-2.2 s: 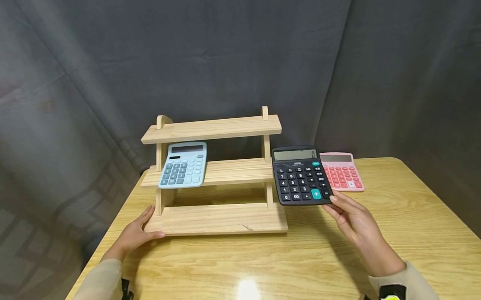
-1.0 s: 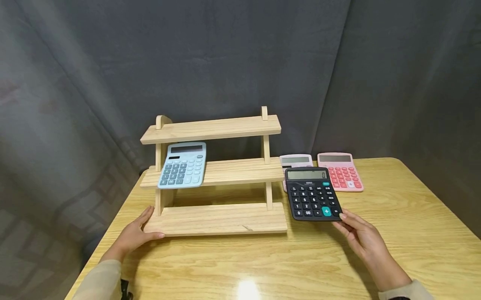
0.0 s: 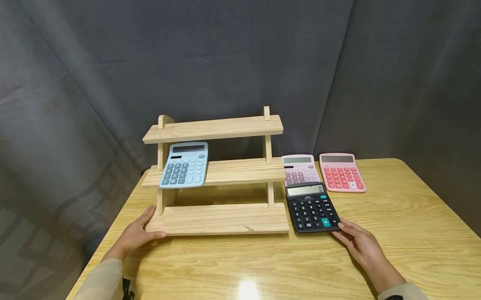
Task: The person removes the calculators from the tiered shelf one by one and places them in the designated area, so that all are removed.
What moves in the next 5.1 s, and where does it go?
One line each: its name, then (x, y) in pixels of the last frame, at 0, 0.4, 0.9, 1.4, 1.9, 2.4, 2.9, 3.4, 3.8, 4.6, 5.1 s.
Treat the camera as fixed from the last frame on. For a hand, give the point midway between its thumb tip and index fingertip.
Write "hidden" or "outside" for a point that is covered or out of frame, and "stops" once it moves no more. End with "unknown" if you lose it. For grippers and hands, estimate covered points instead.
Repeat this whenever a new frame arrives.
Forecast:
right hand: (344, 221) (345, 221) (345, 222) (345, 223) (342, 215) (327, 204) (312, 196) (291, 188) (273, 184) (236, 180) (221, 179)

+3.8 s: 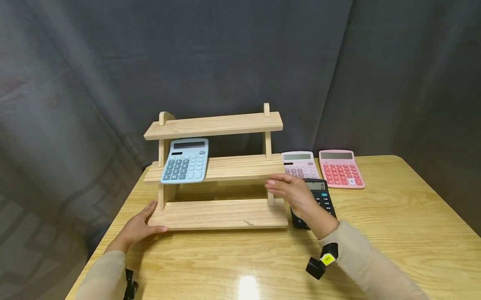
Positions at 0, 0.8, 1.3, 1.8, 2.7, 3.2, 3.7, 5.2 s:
light blue calculator: (186, 160) (186, 160) (186, 160) (186, 160) (187, 160) (187, 160) (187, 159) (215, 165)
right hand: (272, 181) (236, 177) (221, 175) (210, 172) (203, 171) (203, 172) (203, 171) (241, 181)

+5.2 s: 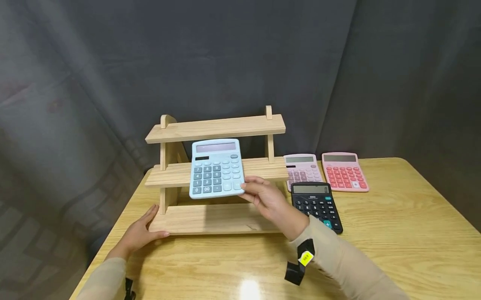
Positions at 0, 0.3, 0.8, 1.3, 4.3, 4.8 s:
light blue calculator: (217, 168) (229, 168) (245, 170) (264, 170) hidden hidden
right hand: (243, 184) (255, 184) (273, 186) (294, 188) unknown

